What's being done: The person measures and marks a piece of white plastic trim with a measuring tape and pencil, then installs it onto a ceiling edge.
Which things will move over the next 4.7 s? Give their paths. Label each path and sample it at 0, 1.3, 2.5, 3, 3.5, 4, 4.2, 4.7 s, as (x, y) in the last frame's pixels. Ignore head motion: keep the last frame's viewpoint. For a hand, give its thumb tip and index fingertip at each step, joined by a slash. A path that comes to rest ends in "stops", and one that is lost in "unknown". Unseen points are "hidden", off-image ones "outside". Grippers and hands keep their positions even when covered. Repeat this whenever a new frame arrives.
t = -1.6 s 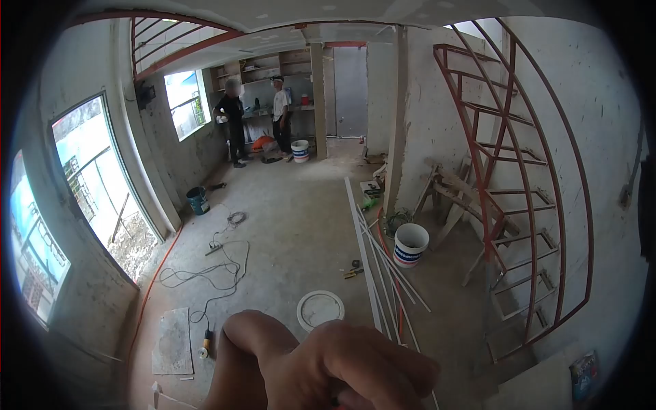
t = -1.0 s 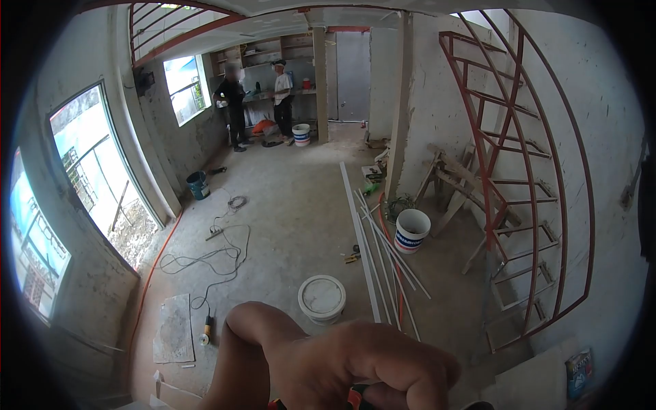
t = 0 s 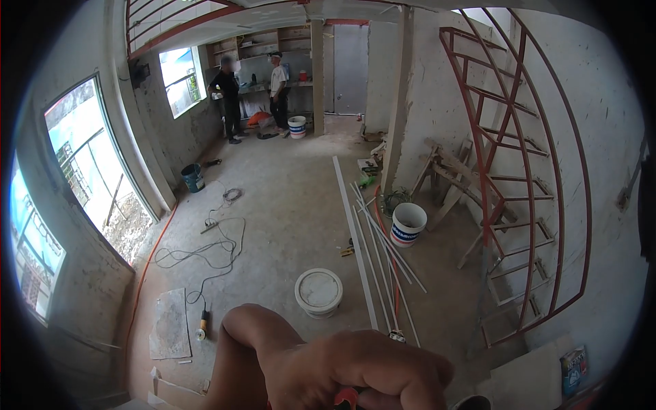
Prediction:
long white plastic trim strip: (365, 282) (357, 268) (373, 285) (364, 282) (376, 278) (387, 275) (387, 275) (386, 281)
black and white adhesive pouch: (397, 336) hidden (399, 347) (393, 338) (402, 335) (411, 331) stops
left hand: outside outside/(429, 407) (320, 297)/(316, 295) (284, 337)/(279, 333) unknown

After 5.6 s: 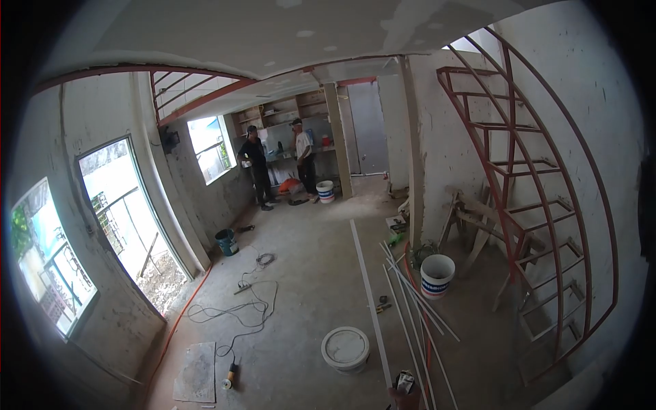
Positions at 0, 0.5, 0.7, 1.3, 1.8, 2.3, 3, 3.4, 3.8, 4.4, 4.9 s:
long white plastic trim strip: (378, 333) (372, 335) (357, 340) (314, 354) (270, 352) (273, 336) (282, 308) (260, 330) (252, 311) (235, 314) (201, 303)
black and white adhesive pouch: (404, 383) (400, 383) (396, 383) (388, 394) (345, 376) (313, 346) (334, 308) (329, 282) (334, 289) (280, 302) (251, 296)
left hand: (308, 389)/(304, 389) (308, 402)/(306, 399) (312, 352)/(314, 347) (253, 288)/(259, 287) (195, 293)/(207, 298) (240, 315)/(245, 318) (198, 277)/(199, 280) (165, 279)/(160, 274) (168, 275)/(167, 278) (162, 285)/(162, 289) (163, 293)/(163, 295)
right hand: (400, 386)/(398, 383) (388, 387)/(395, 383) (384, 391)/(389, 384) (378, 401)/(381, 393) (337, 383)/(340, 377) (308, 354)/(309, 347) (331, 311)/(331, 306) (322, 282)/(326, 283) (328, 289)/(329, 290) (274, 303)/(277, 305) (247, 296)/(248, 296)

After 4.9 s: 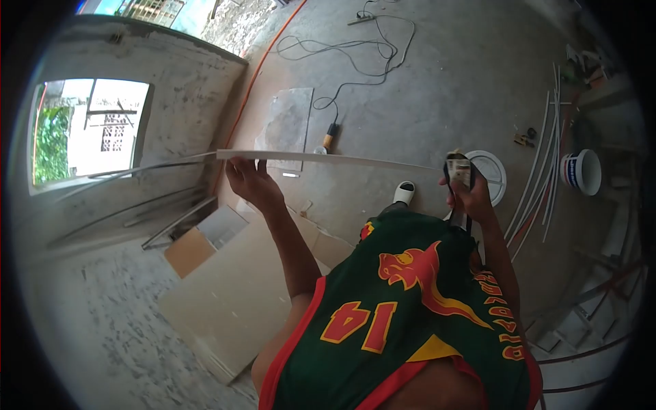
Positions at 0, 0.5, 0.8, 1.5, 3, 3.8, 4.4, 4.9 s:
long white plastic trim strip: (333, 159) (298, 158) (289, 149) (315, 102) (389, 71) (383, 79) (390, 76) (377, 76)
black and white adhesive pouch: (458, 176) (390, 153) (325, 115) (299, 39) (433, 67) (422, 79) (425, 77) (431, 69)
left hand: (234, 160)/(234, 154) (235, 157)/(237, 148) (245, 138)/(246, 125) (279, 72)/(282, 53) (307, 64)/(303, 79) (276, 41)/(300, 35) (269, 83)/(308, 24) (319, 35)/(321, 25)
right hand: (450, 176)/(449, 166) (382, 155)/(380, 152) (316, 123)/(318, 113) (268, 43)/(302, 34) (380, 88)/(394, 52) (373, 101)/(385, 68) (378, 101)/(396, 65) (383, 100)/(401, 63)

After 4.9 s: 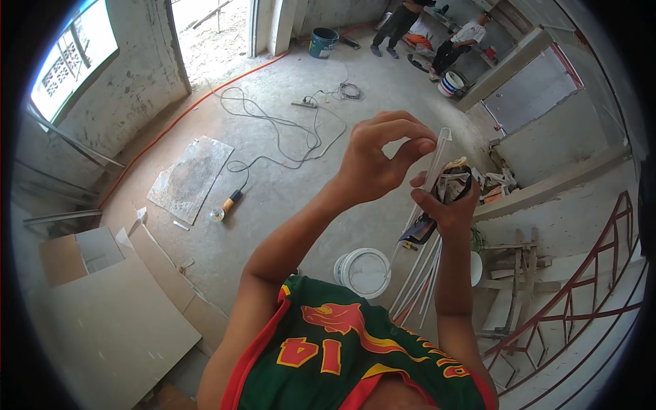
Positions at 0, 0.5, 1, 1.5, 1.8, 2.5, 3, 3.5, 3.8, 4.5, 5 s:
long white plastic trim strip: (430, 178) (426, 182) (426, 183) (426, 176) (425, 178) (402, 182) (384, 179) (382, 177) (383, 175) (391, 176) (396, 180)
black and white adhesive pouch: (450, 184) (447, 186) (448, 188) (449, 184) (444, 180) (454, 174) (428, 152) (424, 147) (423, 143) (419, 145) (423, 157)
left hand: (427, 146)/(429, 142) (367, 122)/(368, 117) (432, 140)/(433, 130) (396, 108)/(400, 117) (433, 158)/(422, 148) (403, 147)/(396, 139) (387, 143)/(383, 136) stops
right hand: (417, 191)/(432, 175) (414, 192)/(433, 178) (413, 192)/(429, 177) (416, 187)/(429, 174) (412, 187)/(431, 164) (455, 166)/(439, 169) (424, 142)/(421, 145) (417, 136)/(420, 142) (414, 132)/(419, 140) (412, 139)/(423, 145) (416, 152)/(428, 157)

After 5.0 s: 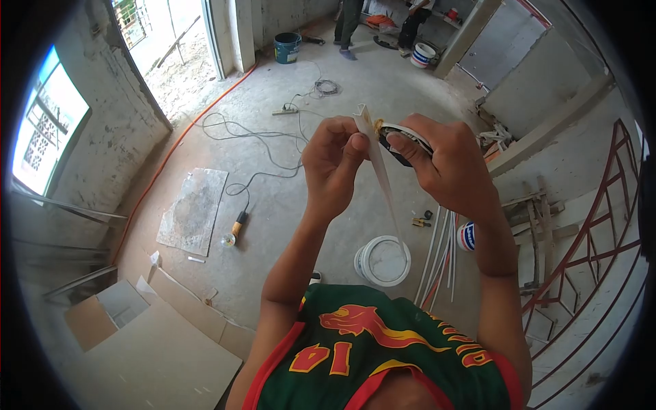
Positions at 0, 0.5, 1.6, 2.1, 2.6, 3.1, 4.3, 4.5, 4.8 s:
long white plastic trim strip: (381, 172) (384, 175) (396, 182) (400, 178) (406, 178) stops
black and white adhesive pouch: (403, 142) (413, 149) (413, 165) (415, 169) (416, 159) (419, 170) (420, 190) (423, 193) (423, 197)
left hand: (361, 137)/(361, 130) (363, 140)/(362, 133) (372, 143)/(373, 134) (373, 139)/(372, 131) (379, 139)/(378, 131) (383, 139)/(382, 130) (396, 166)/(394, 158) (396, 169)/(394, 164) (398, 172)/(395, 166)
right hand: (394, 140)/(408, 141) (405, 146)/(417, 147) (407, 161)/(420, 161) (414, 170)/(423, 165) (414, 160)/(427, 157) (419, 171)/(426, 168) (420, 190)/(423, 186) (422, 193)/(427, 192) (423, 197)/(425, 195)

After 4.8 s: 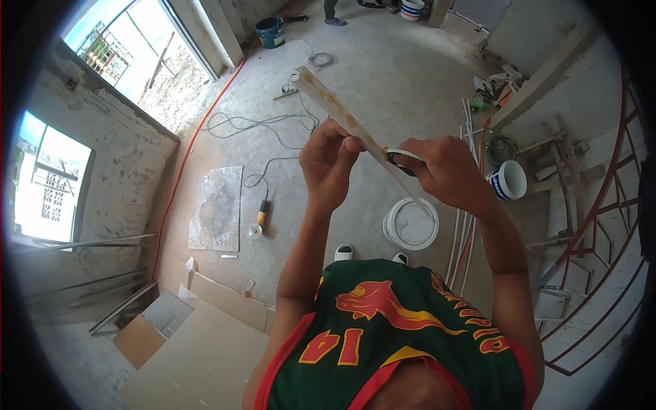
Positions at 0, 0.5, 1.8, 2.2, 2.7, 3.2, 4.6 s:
long white plastic trim strip: (373, 148) (374, 150) (373, 162) (369, 163) (369, 164) (371, 161) (379, 182)
black and white adhesive pouch: (404, 161) (403, 164) (410, 180) (411, 184) (412, 185) (414, 186) (425, 200)
left hand: (356, 141)/(357, 134) (364, 151)/(362, 142) (380, 172)/(375, 163) (383, 175)/(378, 163) (382, 173)/(377, 162) (385, 172)/(380, 163) (409, 191)/(404, 185)
right hand: (403, 161)/(408, 158) (403, 165)/(408, 161) (413, 185)/(412, 178) (417, 185)/(411, 179) (417, 186)/(412, 180) (418, 190)/(416, 181) (433, 202)/(429, 194)

